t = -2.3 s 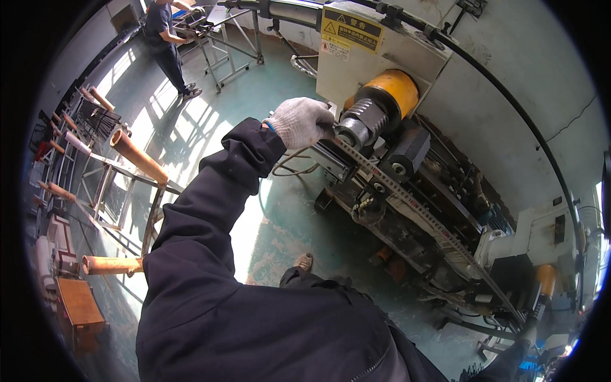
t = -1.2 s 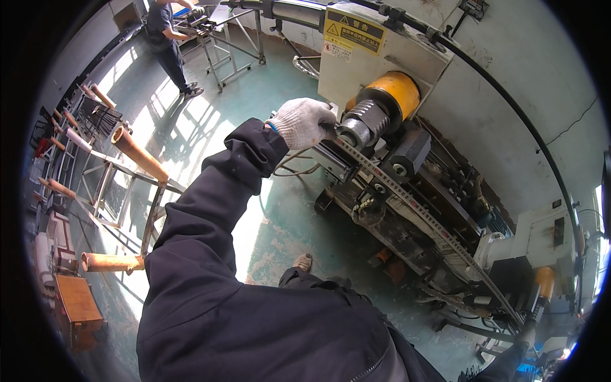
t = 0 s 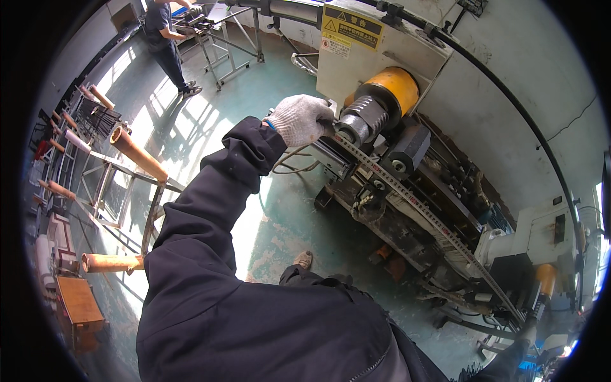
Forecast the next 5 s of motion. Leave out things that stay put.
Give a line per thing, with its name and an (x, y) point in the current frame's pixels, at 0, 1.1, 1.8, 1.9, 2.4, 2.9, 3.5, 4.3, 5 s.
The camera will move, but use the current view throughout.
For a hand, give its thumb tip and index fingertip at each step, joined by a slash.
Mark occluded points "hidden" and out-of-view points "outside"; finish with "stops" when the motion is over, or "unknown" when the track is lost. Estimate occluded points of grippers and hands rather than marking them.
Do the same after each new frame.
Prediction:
tape measure: (325, 126) (324, 127) (272, 234) (261, 251) (200, 253) (178, 224) (179, 182) (189, 152) (203, 120)
left hand: (329, 131)/(330, 124) (330, 134)/(330, 125) (279, 239)/(275, 235) (268, 254)/(262, 250) (204, 249)/(203, 255) (183, 218)/(182, 224) (181, 180)/(183, 184) (194, 160)/(194, 161) (220, 141)/(221, 143)
right hand: (529, 319)/(530, 318) (534, 318)/(531, 315) (484, 326)/(480, 324) (441, 308)/(441, 306) (289, 199)/(295, 200) (266, 129)/(274, 131) (315, 105)/(321, 106) (307, 116)/(318, 116) (249, 82)/(254, 80)

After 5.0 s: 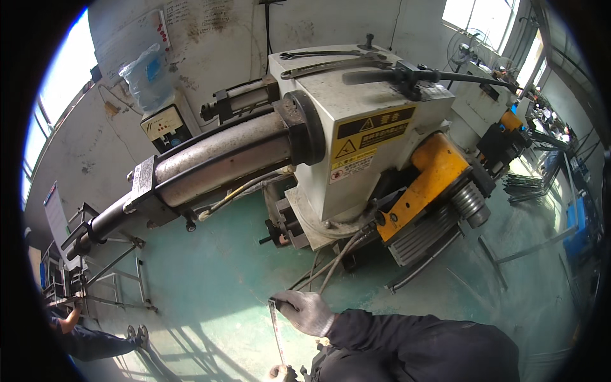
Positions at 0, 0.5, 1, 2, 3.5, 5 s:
tape measure: (284, 373) (224, 279) (200, 131) stops
silver adjustable wrench: (334, 67) (334, 67) (334, 67) (334, 67) (334, 67) (329, 29)
left hand: (291, 354)/(292, 353) (219, 265)/(223, 268) (208, 120)/(196, 128) stops
right hand: (280, 305)/(276, 296) (388, 85)/(385, 62) (418, 63)/(407, 50) (418, 69)/(407, 34) (418, 7)/(411, 2) (355, 37)/(339, 32)

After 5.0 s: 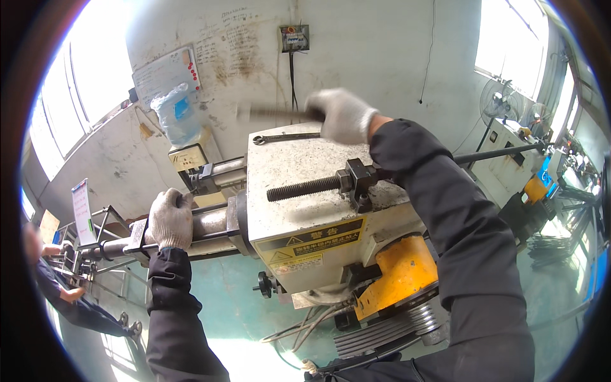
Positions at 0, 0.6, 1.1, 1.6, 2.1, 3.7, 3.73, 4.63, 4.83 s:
silver adjustable wrench: (291, 115) (371, 105) outside (429, 288) (317, 204) (327, 183) (309, 207) (430, 128) (379, 111)
dark hex nut: (344, 180) (340, 195) (321, 225) (327, 216) hidden (338, 189) (336, 191) (339, 197) (344, 188)
right hand: (324, 120)/(308, 114) (369, 47)/(357, 86) (417, 258)/(404, 266) (579, 177)/(525, 214) (349, 181)/(350, 162) (436, 10)/(392, 47) (447, 26)/(399, 62) outside/(475, 50) outside/(398, 32)

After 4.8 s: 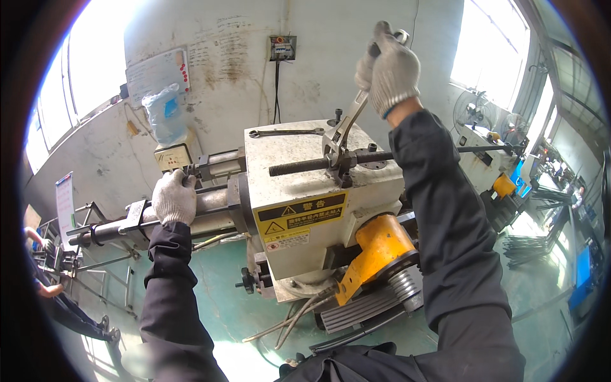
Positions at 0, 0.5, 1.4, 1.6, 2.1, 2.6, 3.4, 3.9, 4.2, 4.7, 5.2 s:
tape measure: (185, 180) (184, 180) (184, 179) (184, 180) (188, 184) (182, 189) (387, 321) (452, 347) (428, 339) (449, 338) (437, 336)
silver adjustable wrench: (362, 98) (339, 106) (413, 110) (405, 138) (408, 141) (270, 145) hidden hidden hidden hidden hidden
left hand: (192, 178)/(182, 180) (191, 176)/(182, 180) (190, 178)/(182, 180) (191, 179)/(182, 180) (194, 182)/(185, 184) (190, 187)/(181, 189) (389, 315)/(395, 311) (365, 355)/(360, 353) (430, 335)/(427, 336) (388, 346)/(384, 343) (396, 337)/(389, 335)
right hand: (379, 22)/(377, 51) (335, 27)/(324, 48) (469, 67)/(448, 83) (469, 101)/(445, 124) (455, 80)/(442, 101) (259, 154)/(264, 143) (400, 327)/(394, 308) (543, 254)/(539, 256) (492, 273)/(487, 274) (508, 248)/(502, 249) (502, 235)/(497, 237)

